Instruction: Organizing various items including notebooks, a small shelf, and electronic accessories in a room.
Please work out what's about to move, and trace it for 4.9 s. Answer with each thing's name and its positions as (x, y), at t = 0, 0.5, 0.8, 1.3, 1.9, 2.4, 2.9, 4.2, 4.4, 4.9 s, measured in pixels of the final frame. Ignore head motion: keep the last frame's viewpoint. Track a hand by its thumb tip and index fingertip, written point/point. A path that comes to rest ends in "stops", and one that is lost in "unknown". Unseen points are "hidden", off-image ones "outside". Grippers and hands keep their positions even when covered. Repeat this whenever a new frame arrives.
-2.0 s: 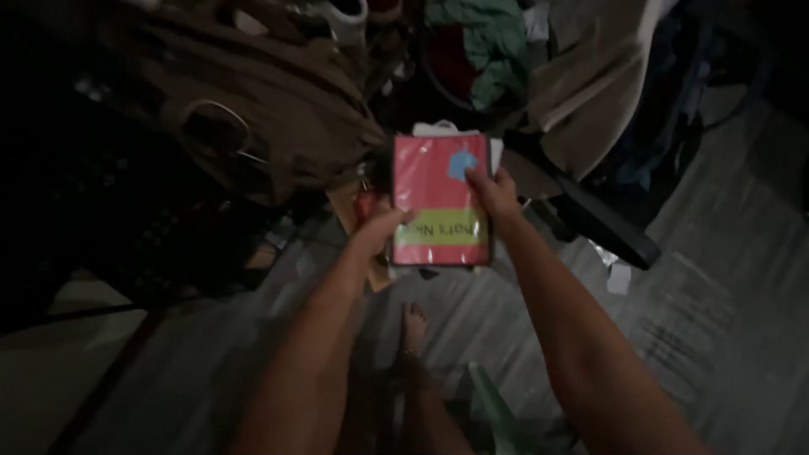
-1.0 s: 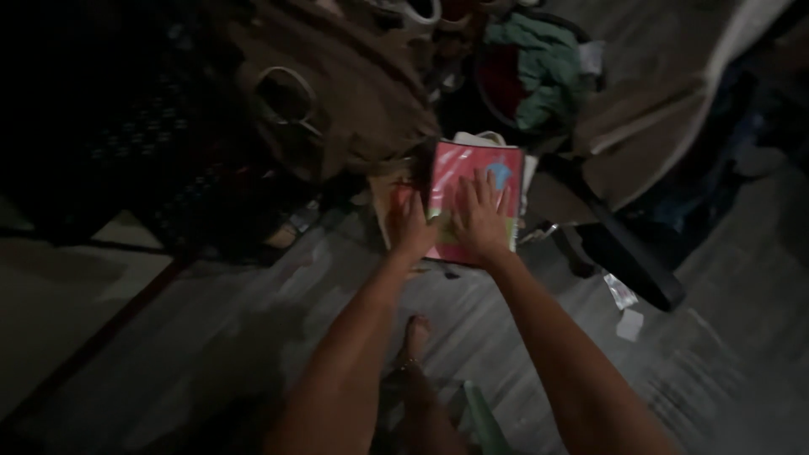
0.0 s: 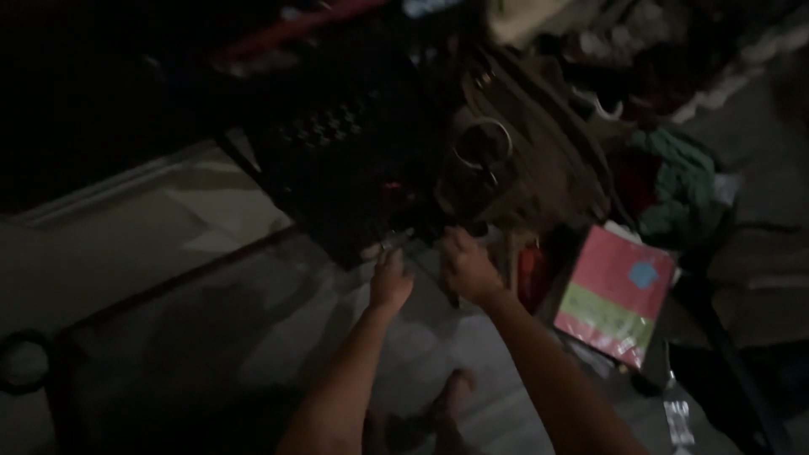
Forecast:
long red stick: (297, 28) (297, 28) (297, 28) (297, 28) (297, 28) (297, 28) (297, 28) (297, 28) (297, 28) outside
clear plastic box: (470, 281) (486, 270) (486, 270) (486, 270) (486, 270) (486, 270) (486, 270) hidden hidden hidden
left hand: (409, 269)/(396, 246) (393, 237)/(390, 213) (383, 217)/(383, 204) (403, 198)/(404, 207) (467, 195)/(477, 201) (531, 243)/(532, 242) (555, 165)/(568, 168) (261, 39)/(261, 35) (246, 32)/(249, 31) (219, 2)/outside
right hand: (448, 261)/(439, 240) (405, 244)/(408, 212) (417, 245)/(409, 218) (422, 242)/(414, 228) (475, 223)/(473, 211) (593, 251)/(606, 229) (552, 150)/(535, 138) (325, 7)/outside outside outside

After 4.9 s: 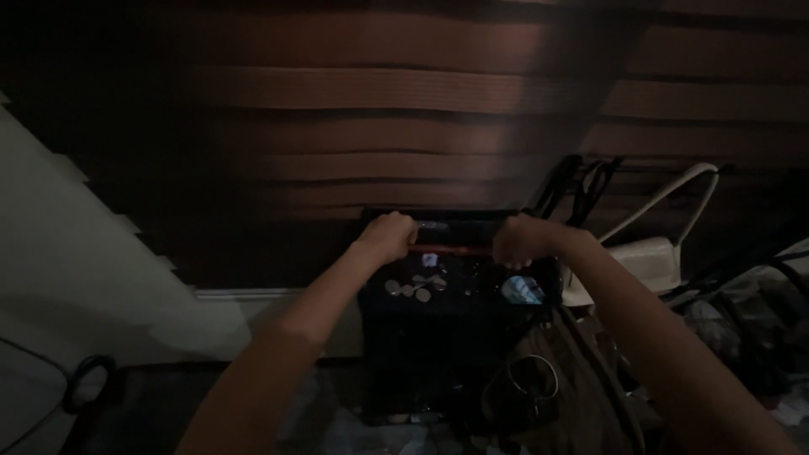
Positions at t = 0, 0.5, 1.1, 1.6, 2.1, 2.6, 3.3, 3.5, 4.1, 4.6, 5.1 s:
bunch of coins: (415, 288) (415, 288) (415, 288) (415, 288) (419, 280) (433, 279) (425, 283) (422, 277) (419, 278) (419, 274) hidden
left hand: (396, 245)/(407, 243) (397, 243)/(409, 238) (397, 286)/(405, 280) (388, 266)/(392, 262) (400, 278)/(406, 268) (409, 279)/(411, 271) (402, 284)/(400, 278) (403, 289)/(412, 275) (410, 286)/(416, 277) (405, 288)/(426, 273) (413, 286)/(406, 278)
right hand: (503, 254)/(510, 261) (449, 239)/(440, 229) (435, 237)/(440, 236) (451, 265)/(432, 264) (452, 271)/(439, 263) (492, 260)/(499, 262) (454, 281)/(444, 265) (443, 291)/(433, 277) (434, 287)/(422, 270) (434, 291)/(430, 273) (502, 226)/(499, 235)

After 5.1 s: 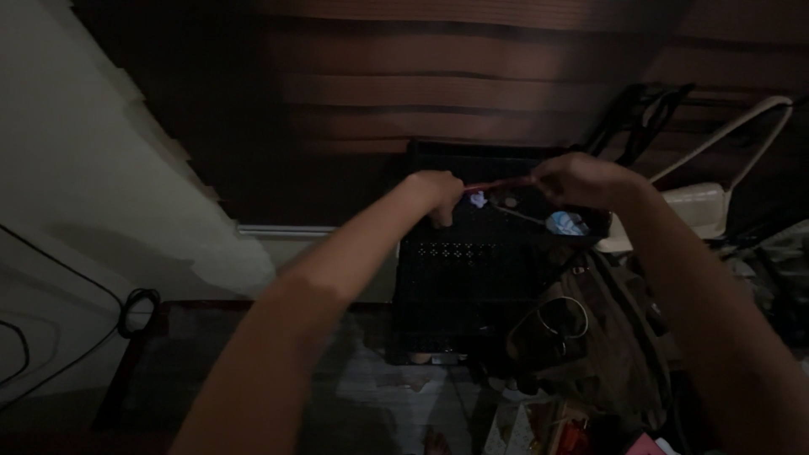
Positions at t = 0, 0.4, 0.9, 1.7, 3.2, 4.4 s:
small round blue dish: (566, 224) (561, 224) (551, 219) (524, 197) outside outside
left hand: (439, 226)/(432, 218) (448, 234)/(441, 209) (436, 227)/(434, 205) (454, 216)/(459, 206) outside outside
right hand: (535, 166)/(531, 176) (568, 240)/(562, 209) (550, 223)/(550, 202) (513, 193)/(520, 194) (34, 348)/(13, 353) outside

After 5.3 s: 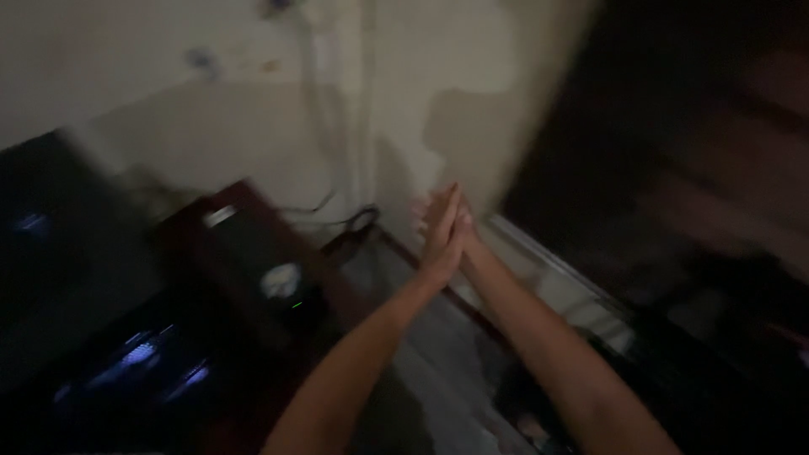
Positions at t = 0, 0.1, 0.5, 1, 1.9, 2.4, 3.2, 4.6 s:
left hand: (455, 207)/(443, 190) (522, 208)/(518, 186) (711, 267)/(711, 271) (798, 375)/outside outside outside/(808, 345) (774, 348)/(766, 353) outside
right hand: (448, 191)/(424, 190) (525, 195)/(506, 186) (733, 256)/(743, 225) outside outside outside outside outside

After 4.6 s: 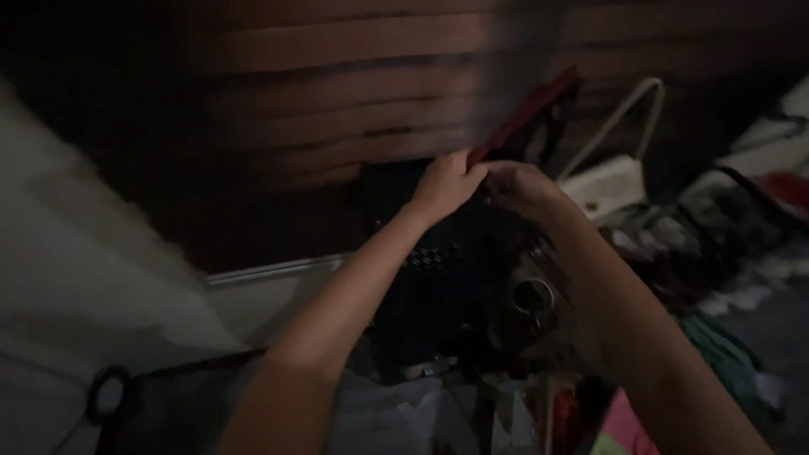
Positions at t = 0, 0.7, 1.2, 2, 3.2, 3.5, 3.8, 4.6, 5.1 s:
black tiered plastic shelf: (432, 259) (432, 259) (432, 259) (432, 259) (432, 259) (432, 259) (449, 262) (380, 261) (291, 278)
long red stick: (518, 121) (694, 245) (655, 337) (570, 386) hidden hidden hidden hidden hidden
thin red cord: hidden (687, 435) (641, 438) (656, 439) (656, 439) hidden hidden hidden hidden
left hand: (484, 166)/(474, 173) (658, 291)/(657, 282) (629, 373)/(631, 364) (577, 408)/(569, 388) (547, 287)/(551, 286) (521, 238)/(518, 240) (390, 223)/(346, 197) (282, 235)/(255, 222) (155, 251)/(144, 249)
right hand: (491, 169)/(480, 174) (670, 276)/(625, 279) (640, 396)/(649, 392) (571, 376)/(573, 362) (554, 290)/(545, 295) (582, 204)/(584, 207) (545, 188)/(567, 169) (453, 185)/(453, 193) (359, 186)/(357, 197)

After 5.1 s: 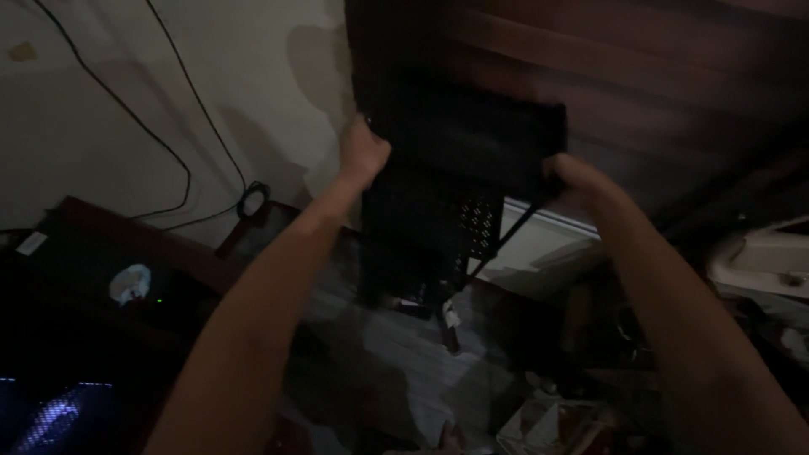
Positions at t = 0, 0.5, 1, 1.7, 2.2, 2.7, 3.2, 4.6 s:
black tiered plastic shelf: (440, 202) (403, 187) (399, 185) (400, 188) (399, 193) (382, 189) (330, 189) (222, 186)
left hand: (387, 130)/(378, 125) (343, 125)/(327, 117) (330, 134)/(313, 115) (337, 133)/(347, 135) (337, 137)/(341, 148) (307, 133)/(276, 104) (228, 160)/(214, 145) (110, 172)/(116, 185)
right hand: (547, 159)/(537, 167) (493, 141)/(486, 150) (486, 144)/(476, 150) (478, 136)/(480, 109) (403, 154)/(406, 139) (399, 179)/(384, 157) (361, 179)/(325, 158) (224, 64)/(229, 27)

